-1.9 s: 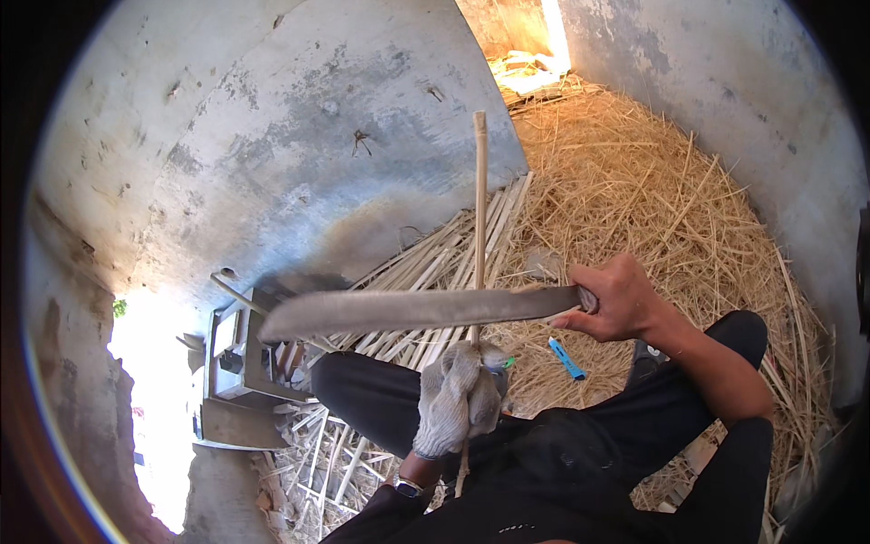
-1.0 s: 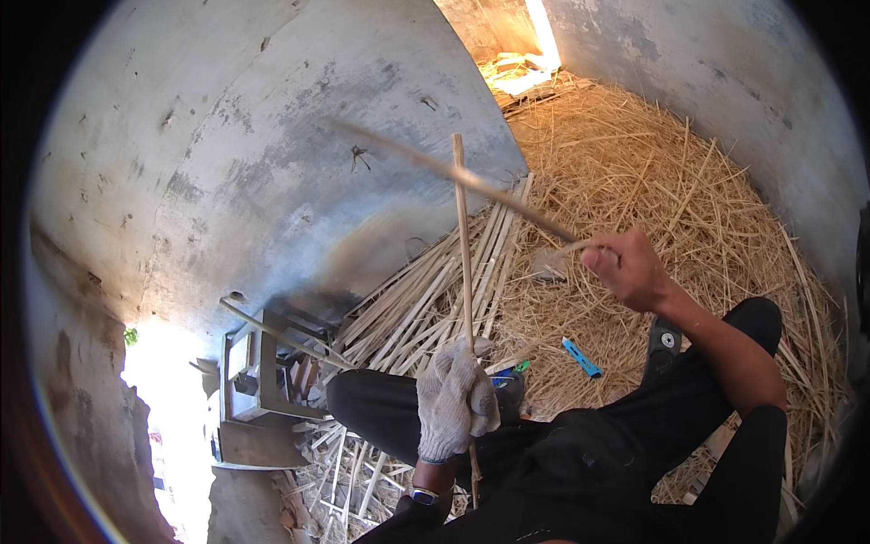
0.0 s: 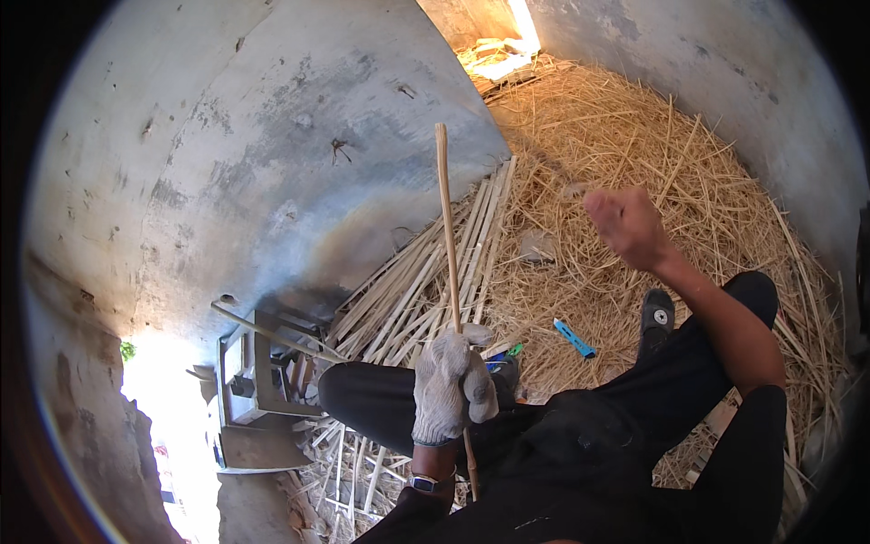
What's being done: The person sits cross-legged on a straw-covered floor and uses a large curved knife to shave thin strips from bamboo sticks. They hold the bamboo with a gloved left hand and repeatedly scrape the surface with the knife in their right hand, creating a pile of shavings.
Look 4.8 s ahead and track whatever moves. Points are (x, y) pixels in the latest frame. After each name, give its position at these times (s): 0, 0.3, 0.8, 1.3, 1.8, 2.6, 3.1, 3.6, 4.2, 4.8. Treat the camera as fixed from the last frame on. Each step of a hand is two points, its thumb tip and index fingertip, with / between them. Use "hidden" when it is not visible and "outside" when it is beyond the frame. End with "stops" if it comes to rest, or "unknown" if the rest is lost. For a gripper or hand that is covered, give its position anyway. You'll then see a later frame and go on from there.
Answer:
large curved knife: (544, 159) (446, 299) (562, 128) (442, 308) (534, 156) (578, 115) (431, 294) (602, 98) (552, 144) (628, 97)
thin bamboo stick: (457, 316) (471, 322) (463, 327) (462, 327) (482, 335) (444, 340) (465, 321) (521, 315) (512, 289) (574, 306)
left hand: (459, 340)/(479, 338) (497, 352)/(498, 347) (451, 344)/(489, 354) (470, 343)/(479, 329) (477, 357)/(502, 364) (444, 389)/(470, 380) (464, 347)/(482, 336) (515, 384)/(523, 362) (511, 324)/(525, 297) (524, 254)/(493, 257)
right hand: (582, 203)/(608, 232) (548, 307)/(582, 285) (595, 177)/(622, 211) (536, 312)/(574, 288) (562, 192)/(594, 224) (598, 139)/(618, 187) (547, 295)/(575, 274) (614, 127)/(620, 175) (549, 218)/(550, 244) (605, 153)/(595, 161)

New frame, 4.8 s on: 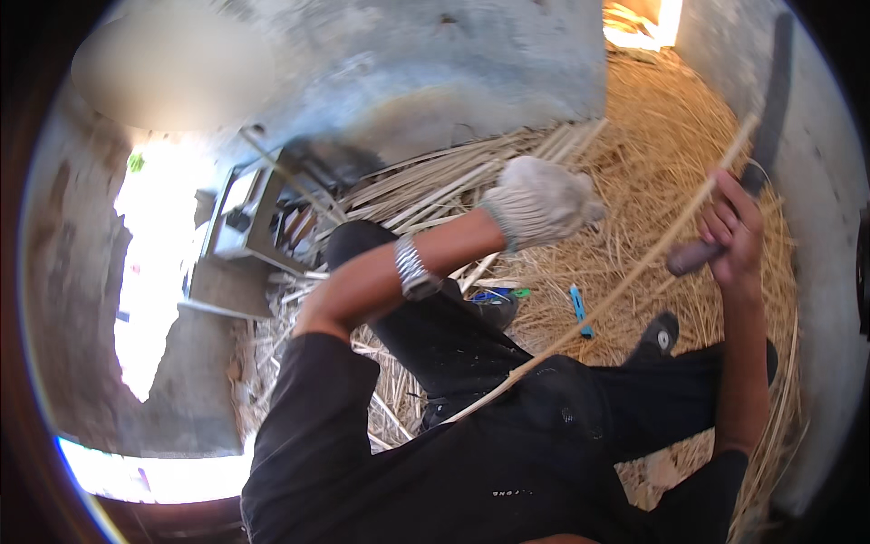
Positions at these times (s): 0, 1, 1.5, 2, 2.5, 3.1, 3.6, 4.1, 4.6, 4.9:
large curved knife: (767, 143) (736, 144) (493, 233) (629, 107) (737, 132) (688, 130) (668, 128) (609, 127) (597, 119) (552, 141)
thin bamboo stick: (623, 287) (574, 218) (566, 224) (565, 248) (510, 241) (581, 280) (537, 224) (526, 211) (505, 194) (465, 183)
left hand: (600, 211)/(565, 197) (576, 232)/(589, 254) (552, 265)/(561, 284) (562, 289)/(556, 303) (493, 283)/(517, 295) (492, 391)/(521, 406) (510, 259)/(540, 271) (504, 240)/(518, 271) (476, 225)/(500, 252) (446, 207)/(469, 233)
right hand: (723, 171)/(710, 172) (691, 182)/(688, 193) (623, 282)/(633, 265) (667, 181)/(672, 191) (711, 159)/(715, 172) (681, 172)/(683, 192) (664, 195)/(658, 203) (630, 219)/(638, 250) (631, 223)/(635, 251) (607, 233)/(641, 236)

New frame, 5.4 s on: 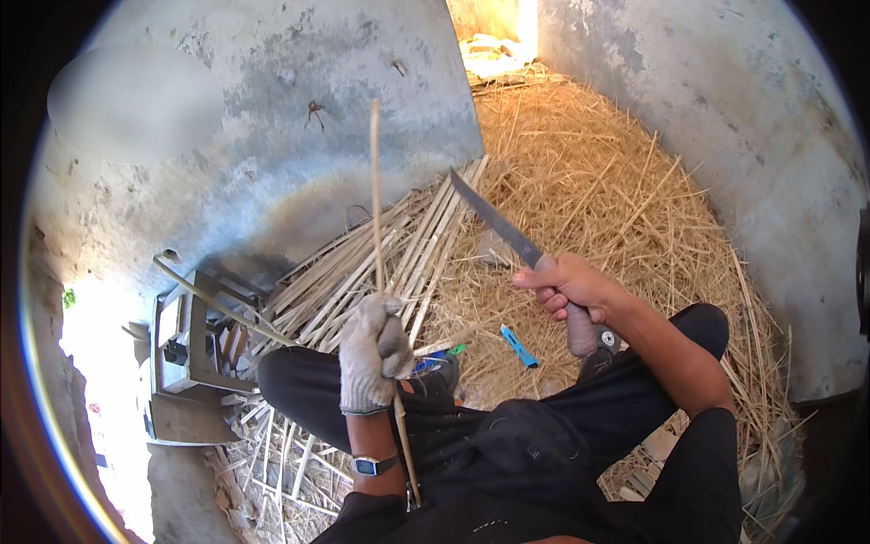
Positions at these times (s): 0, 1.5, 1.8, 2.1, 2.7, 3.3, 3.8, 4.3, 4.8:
large curved knife: (523, 248) (400, 321) (465, 222) (530, 128) (592, 137) (398, 282) (585, 118) (536, 141) (438, 174)
thin bamboo stick: (381, 296) (428, 298) (450, 330) (410, 311) (451, 314) (448, 309) (416, 312) (483, 338) (419, 314)
left hand: (375, 298)/(394, 305) (414, 324)/(440, 338) (432, 355)/(454, 372) (395, 350)/(417, 359) (432, 372)/(451, 395) (433, 351)/(469, 365) (421, 352)/(430, 329) (469, 409)/(486, 391) (407, 334)/(441, 333)
right hand: (516, 282)/(529, 285) (520, 317)/(527, 302) (531, 227)/(540, 234) (556, 206)/(569, 220) (579, 187)/(584, 208) (522, 280)/(532, 273) (577, 204)/(582, 221) (571, 196)/(578, 207) (533, 260)/(550, 265)

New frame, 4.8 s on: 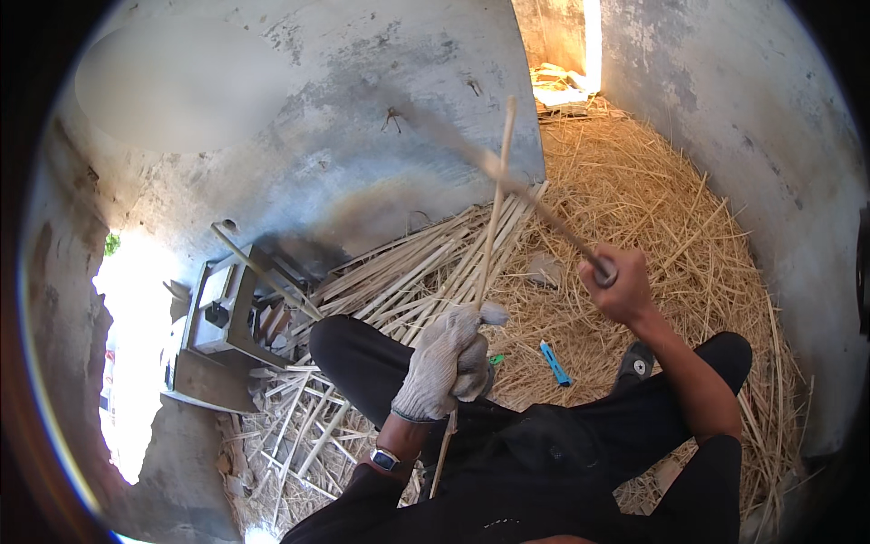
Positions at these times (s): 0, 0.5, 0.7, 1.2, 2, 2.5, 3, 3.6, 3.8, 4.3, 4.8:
large curved knife: (510, 184) (623, 162) (665, 146) (469, 252) (470, 241) (667, 167) (565, 148) (644, 177) (655, 167) (653, 148) (652, 153)
thin bamboo stick: (481, 296) (536, 338) (470, 310) (504, 313) (508, 304) (483, 289) (503, 283) (546, 311) (550, 290) (371, 223) (281, 134)
left hand: (468, 311)/(497, 318) (501, 384)/(516, 406) (455, 338)/(480, 347) (485, 329)/(490, 357) (487, 332)/(516, 350) (471, 343)/(495, 331) (491, 308)/(512, 305) (500, 368)/(502, 356) (497, 385)/(498, 370) (377, 292)/(385, 279) (289, 229)/(294, 211)
right hand: (583, 269)/(597, 275) (626, 207)/(631, 221) (648, 213)/(654, 229) (572, 293)/(578, 286) (578, 285)/(589, 282) (634, 211)/(641, 217) (565, 256)/(560, 247) (612, 201)/(615, 213) (621, 189)/(629, 203) (617, 193)/(621, 202) (618, 201)/(622, 206)

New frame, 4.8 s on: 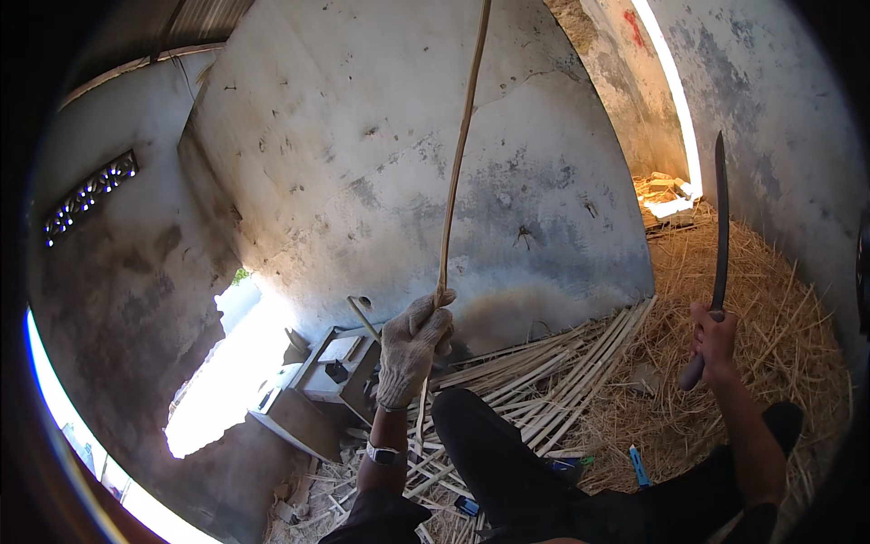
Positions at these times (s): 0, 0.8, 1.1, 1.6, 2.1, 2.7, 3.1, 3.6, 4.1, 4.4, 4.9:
large curved knife: (722, 258) (672, 232) (604, 277) (559, 366) (654, 307) (716, 262) (638, 293) (741, 260) (719, 255) (725, 260) (704, 281)
thin bamboo stick: (446, 245) (549, 319) (570, 337) (581, 355) (598, 401) (602, 403) (600, 412) (632, 413) (649, 412) (654, 412) (593, 382)
left hand: (445, 311)/(448, 300) (535, 401)/(530, 371) (546, 414)/(556, 396) (559, 431)/(559, 413) (563, 456)/(576, 442) (542, 482)/(565, 468) (548, 483)/(556, 474) (533, 511)/(550, 499) (555, 509)/(564, 497) (565, 498)/(575, 502) (567, 438)/(580, 451)
right hand: (695, 306)/(699, 311) (668, 342)/(652, 353) (663, 349)/(661, 372) (625, 385)/(658, 379) (665, 316)/(691, 342) (720, 277)/(724, 317) (677, 327)/(704, 349) (747, 280)/(742, 320) (734, 286)/(725, 333) (733, 285)/(723, 331) (713, 305)/(717, 350)

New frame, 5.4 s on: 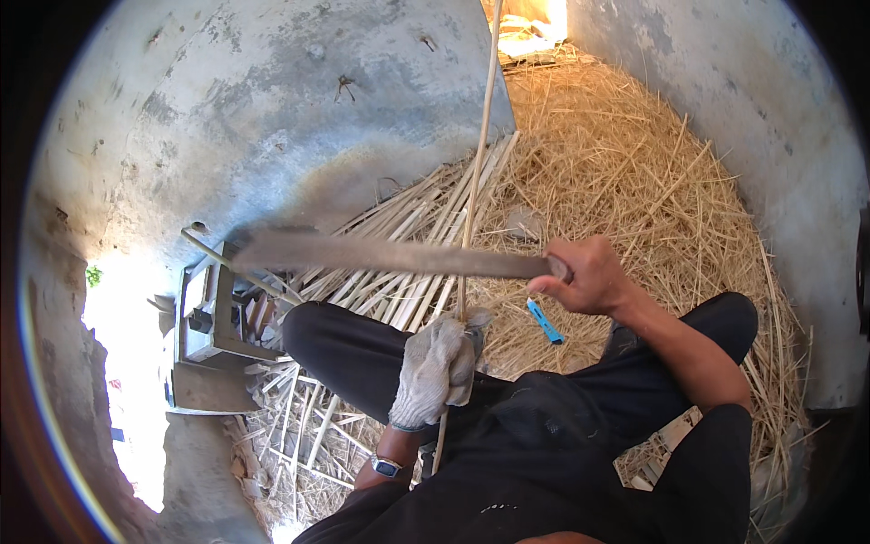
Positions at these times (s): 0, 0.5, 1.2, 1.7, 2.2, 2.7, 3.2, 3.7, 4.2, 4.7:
large curved knife: (415, 258) (436, 226) (542, 110) (526, 145) (587, 126) (623, 117) (648, 108) (661, 87) (671, 103) (644, 88)
thin bamboo stick: (468, 238) (465, 258) (493, 288) (492, 296) (483, 285) (531, 287) (482, 251) (149, 240) (388, 16) (465, 71)
left hand: (454, 320)/(478, 321) (457, 338)/(482, 348) (451, 380)/(485, 391) (453, 380)/(482, 392) (463, 360)/(485, 364) (491, 374)/(500, 364) (447, 351)/(457, 343) unknown
right hand: (526, 288)/(562, 272) (523, 248)/(562, 242) (572, 158)/(594, 190) (554, 179)/(583, 208) (579, 160)/(597, 188) (587, 151)/(599, 169) (613, 134)/(599, 132) (625, 124)/(631, 138) (644, 131)/(650, 149) (617, 118)/(627, 134)

